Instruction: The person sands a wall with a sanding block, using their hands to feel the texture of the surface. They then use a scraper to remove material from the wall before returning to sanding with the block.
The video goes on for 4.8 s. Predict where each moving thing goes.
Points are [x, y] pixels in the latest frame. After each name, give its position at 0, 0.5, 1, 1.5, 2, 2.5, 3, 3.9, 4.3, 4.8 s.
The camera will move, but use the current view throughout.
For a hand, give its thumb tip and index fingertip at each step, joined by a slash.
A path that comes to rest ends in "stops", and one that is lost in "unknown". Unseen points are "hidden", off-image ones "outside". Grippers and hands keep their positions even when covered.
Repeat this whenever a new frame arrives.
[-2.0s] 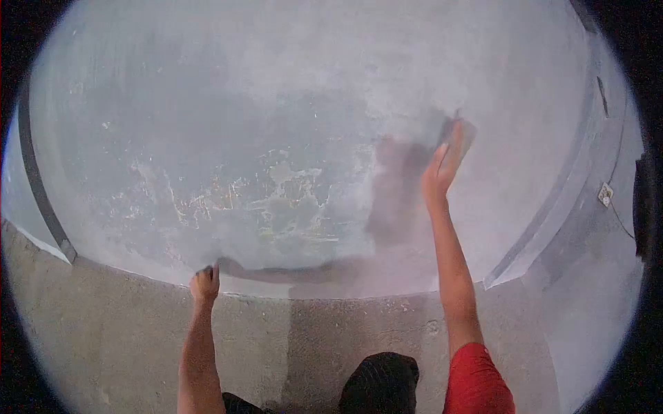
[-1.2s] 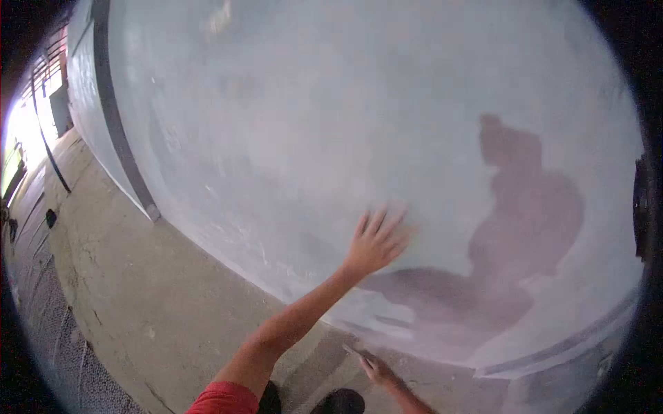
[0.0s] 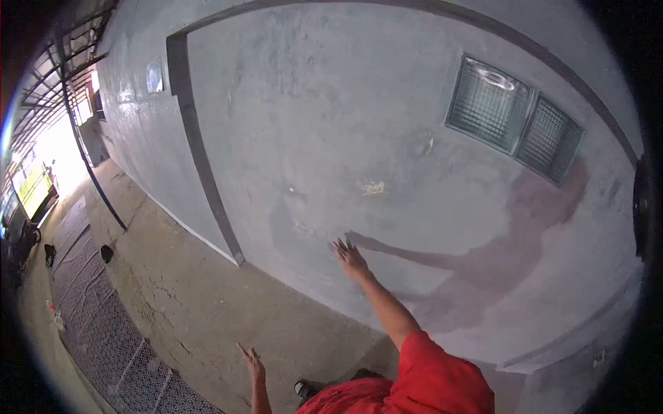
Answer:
dark sanding block: [345, 247] [447, 199] [342, 259] [360, 406] [304, 406] [249, 398] [302, 389] [383, 356] [359, 204] [341, 178]
left hand: [250, 350]/[237, 345] [243, 325]/[233, 322] [279, 210]/[270, 194] [350, 135]/[349, 116] [350, 230]/[363, 230] [328, 149]/[339, 139] [368, 200]/[386, 194] [331, 168]/[339, 154] [278, 135]/[279, 122] [271, 136]/[272, 121]
right hand: [336, 253]/[333, 242] [424, 187]/[444, 182] [328, 262]/[326, 254] [360, 395]/[362, 397] [262, 386]/[265, 388] [256, 396]/[259, 397] [304, 386]/[305, 389] [385, 351]/[391, 357] [349, 200]/[368, 206] [330, 169]/[350, 177]

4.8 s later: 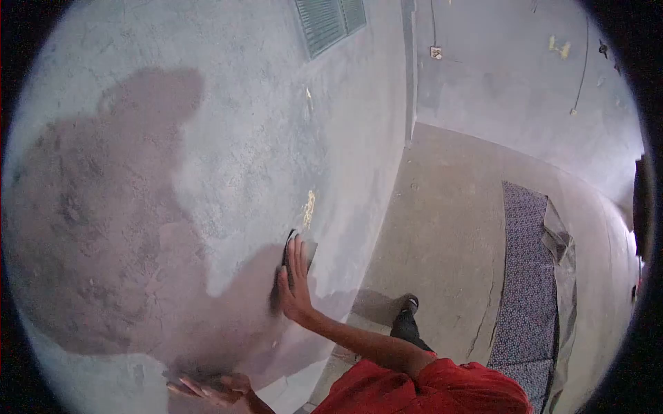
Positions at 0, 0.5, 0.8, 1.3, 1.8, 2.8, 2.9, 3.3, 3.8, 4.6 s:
dark sanding block: [298, 254] [349, 166] [362, 217] [400, 249] [428, 272] [515, 339] [535, 304] [545, 277] [549, 246] [521, 166]
left hand: [223, 381]/[194, 379] [207, 358]/[165, 359] [226, 376]/[177, 376] unknown
right hand: [283, 270]/[292, 241] [349, 162]/[353, 158] [356, 215]/[363, 206] unknown

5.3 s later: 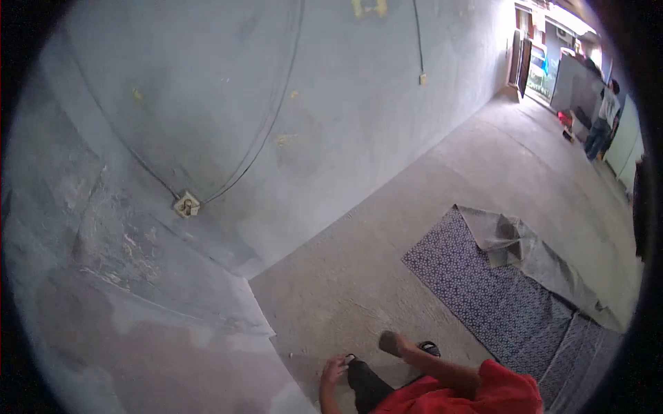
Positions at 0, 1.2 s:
dark sanding block: [390, 343] [198, 262]
left hand: [334, 356]/[338, 355] [150, 298]/[157, 298]
right hand: [389, 328]/[380, 332] [194, 252]/[197, 261]

